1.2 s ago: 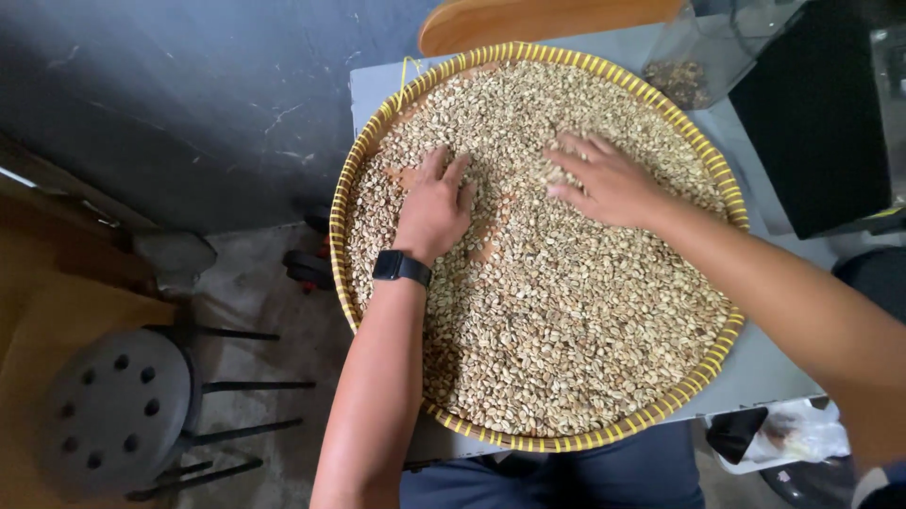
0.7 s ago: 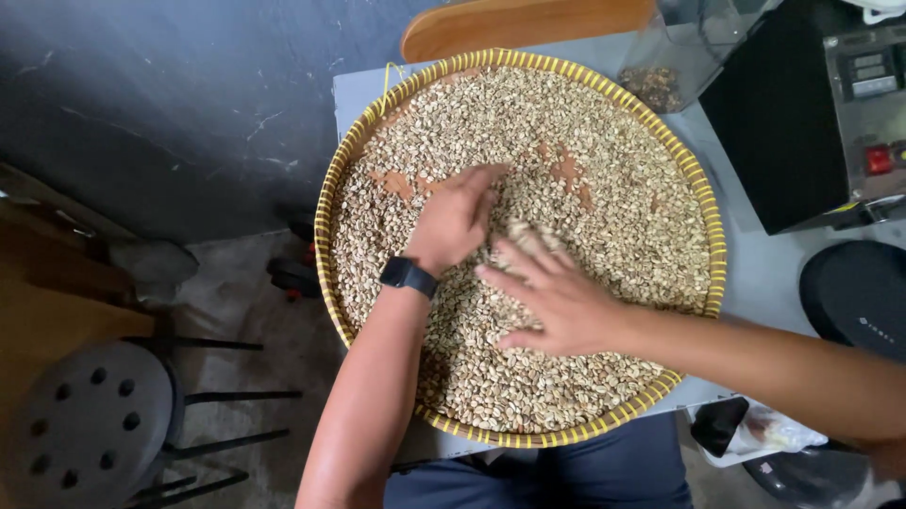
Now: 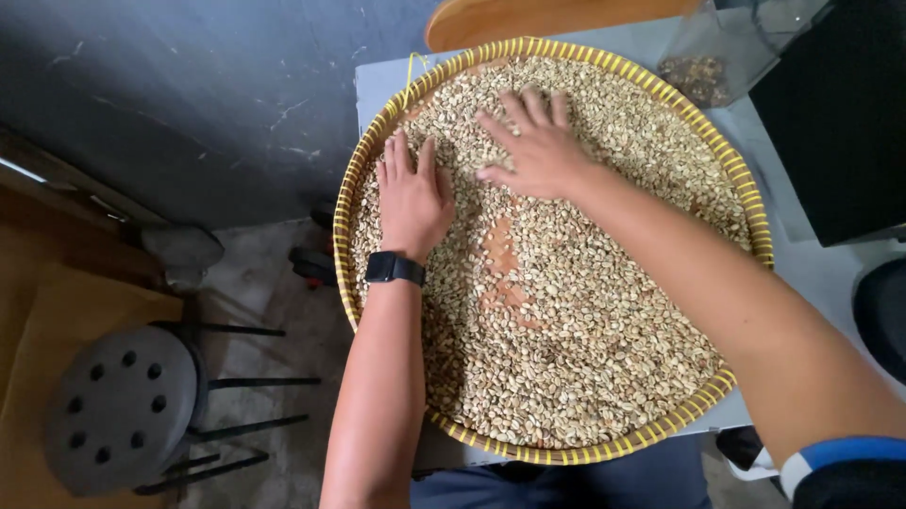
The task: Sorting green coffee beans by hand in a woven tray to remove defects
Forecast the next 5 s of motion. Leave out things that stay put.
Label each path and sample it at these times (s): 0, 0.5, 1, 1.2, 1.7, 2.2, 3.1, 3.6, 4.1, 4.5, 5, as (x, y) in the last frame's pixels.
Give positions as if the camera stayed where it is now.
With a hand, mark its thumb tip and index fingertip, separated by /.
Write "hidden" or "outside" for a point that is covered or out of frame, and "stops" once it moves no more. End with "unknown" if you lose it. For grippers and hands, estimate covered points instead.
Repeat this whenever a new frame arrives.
left hand: (445, 168)/(430, 134) (478, 192)/(459, 152) (453, 182)/(446, 168) (451, 178)/(447, 167) (453, 181)/(448, 167) (454, 182)/(446, 164) (452, 180)/(446, 163) stops
right hand: (476, 171)/(478, 112) (574, 183)/(570, 140) (520, 175)/(515, 174) (517, 173)/(514, 173) (511, 171)/(514, 171) (519, 166)/(522, 172) (519, 171)/(515, 177) (521, 171)/(517, 177) (517, 172)/(520, 178) (513, 172)/(514, 175) (597, 109)/(589, 114)

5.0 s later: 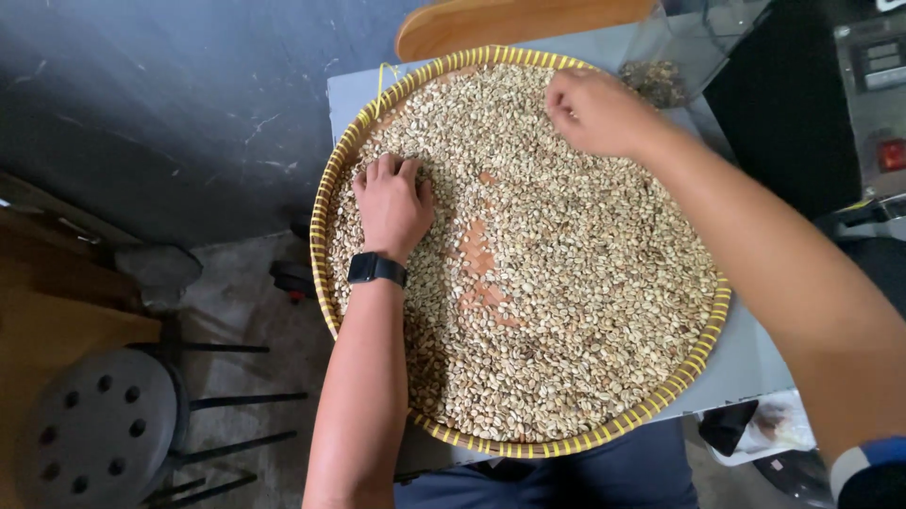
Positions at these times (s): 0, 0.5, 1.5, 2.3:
right hand: (560, 111)/(554, 117) outside (500, 157)/(494, 150) outside/(699, 26)

